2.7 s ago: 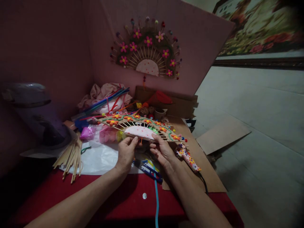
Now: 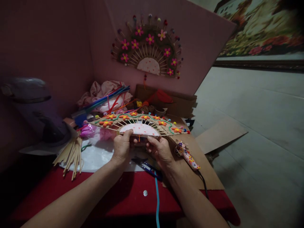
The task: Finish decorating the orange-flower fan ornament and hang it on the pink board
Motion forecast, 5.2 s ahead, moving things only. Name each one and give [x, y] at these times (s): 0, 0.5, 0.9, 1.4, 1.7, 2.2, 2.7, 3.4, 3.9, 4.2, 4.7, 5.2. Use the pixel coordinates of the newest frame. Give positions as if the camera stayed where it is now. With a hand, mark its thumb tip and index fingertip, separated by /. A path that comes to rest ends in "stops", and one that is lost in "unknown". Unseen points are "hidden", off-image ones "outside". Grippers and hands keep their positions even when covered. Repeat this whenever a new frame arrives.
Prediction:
orange-flower fan ornament: [140, 125] [139, 124] [139, 124] [138, 122] [139, 123] [138, 123] [136, 121] [138, 125] [137, 123] [137, 122] [133, 120] [132, 118]
left hand: [133, 129]/[133, 135] [133, 130]/[134, 135] [132, 130]/[133, 135] [132, 129]/[132, 133] [132, 129]/[133, 133] [132, 129]/[133, 132] [129, 127]/[129, 131] [132, 129]/[132, 133] [130, 127]/[130, 130] [130, 127]/[130, 130] [127, 125]/[127, 129] [125, 124]/[126, 128]
right hand: [148, 137]/[147, 134] [148, 137]/[147, 135] [148, 137]/[147, 136] [150, 136]/[147, 139] [151, 136]/[148, 139] [151, 137]/[147, 140] [161, 137]/[159, 136] [155, 138]/[153, 137] [149, 138]/[152, 139] [151, 144]/[150, 148] [156, 175]/[149, 178] [267, 210]/[237, 190]

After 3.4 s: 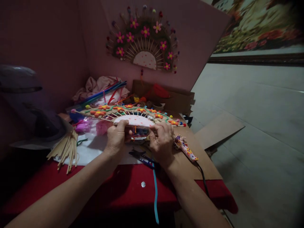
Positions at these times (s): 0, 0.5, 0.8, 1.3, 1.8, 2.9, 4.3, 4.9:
orange-flower fan ornament: [133, 117] [133, 114] [133, 114] [129, 112] [128, 110] [129, 110] [130, 112] [134, 115]
left hand: [128, 121]/[128, 125] [125, 118]/[125, 122] [126, 118]/[125, 122] [122, 117]/[122, 121] [120, 116]/[122, 120] [124, 117]/[124, 121] [126, 118]/[126, 122] [131, 118]/[129, 126]
right hand: [151, 130]/[150, 129] [146, 130]/[149, 131] [147, 135]/[146, 139] [151, 162]/[144, 165] [262, 181]/[232, 167] [145, 187]/[142, 196] [132, 217]/[137, 220] [143, 119]/[142, 125]

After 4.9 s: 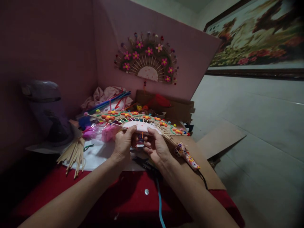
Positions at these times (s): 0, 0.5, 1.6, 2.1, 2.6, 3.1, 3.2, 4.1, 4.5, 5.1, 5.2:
orange-flower fan ornament: [140, 122] [143, 121] [147, 125] [148, 125] [147, 126] [148, 125] stops
left hand: [137, 125]/[135, 133] [139, 127]/[137, 136] [146, 131]/[146, 126] [145, 132]/[145, 126] [147, 131]/[145, 128] [141, 130]/[146, 127] stops
right hand: [148, 127]/[146, 132] [154, 124]/[153, 129] [157, 126]/[155, 132] [157, 126]/[155, 132] [155, 128]/[154, 132] [156, 125]/[154, 133] [158, 126]/[154, 134] [154, 130]/[153, 131] [158, 129]/[154, 136] [162, 128]/[155, 137] [162, 129]/[154, 138]

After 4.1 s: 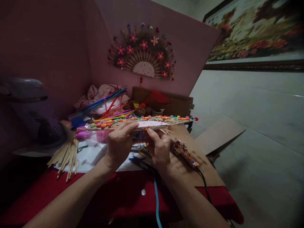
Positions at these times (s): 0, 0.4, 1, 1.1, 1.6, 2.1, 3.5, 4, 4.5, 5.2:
black and blue thread snips: [144, 165] [144, 165] [144, 165] [144, 165] [144, 165] [144, 165] [144, 165] [144, 165] [144, 165] [166, 143]
right hand: [149, 128]/[148, 129] [153, 127]/[150, 135] [157, 127]/[150, 136] [157, 127]/[150, 137] [145, 132]/[142, 133] [147, 132]/[142, 131] [162, 141]/[156, 146] [159, 158]/[155, 160] [150, 165]/[145, 166] [165, 146]/[166, 134]

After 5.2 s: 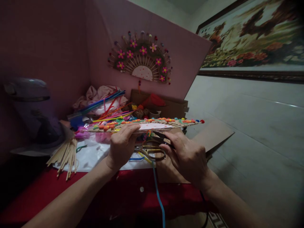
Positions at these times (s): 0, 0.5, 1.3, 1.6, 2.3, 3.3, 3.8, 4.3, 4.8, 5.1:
black and blue thread snips: [165, 139] [162, 138] [157, 142] stops
right hand: [163, 144]/[164, 134] [161, 143]/[161, 133] [155, 144]/[155, 138] [154, 144]/[154, 139] [154, 143]/[154, 138] [153, 143]/[156, 138] [153, 142]/[155, 138] [154, 144]/[158, 139] [153, 142]/[156, 137] [153, 142]/[155, 137]

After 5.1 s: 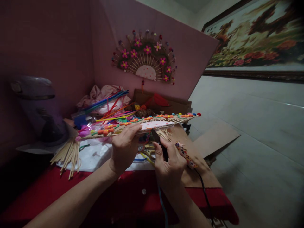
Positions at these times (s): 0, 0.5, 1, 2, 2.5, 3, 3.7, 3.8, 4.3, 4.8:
black and blue thread snips: [161, 145] [162, 145] [161, 145] [162, 145] [162, 145] [166, 145] [165, 152] [166, 164] [159, 152] [154, 170]
right hand: [157, 144]/[159, 138] [158, 144]/[159, 139] [157, 143]/[159, 139] [157, 144]/[160, 139] [157, 144]/[160, 138] [160, 145]/[166, 139] [161, 148]/[156, 141] [159, 156]/[154, 149] [157, 143]/[156, 133] [151, 155]/[150, 152]

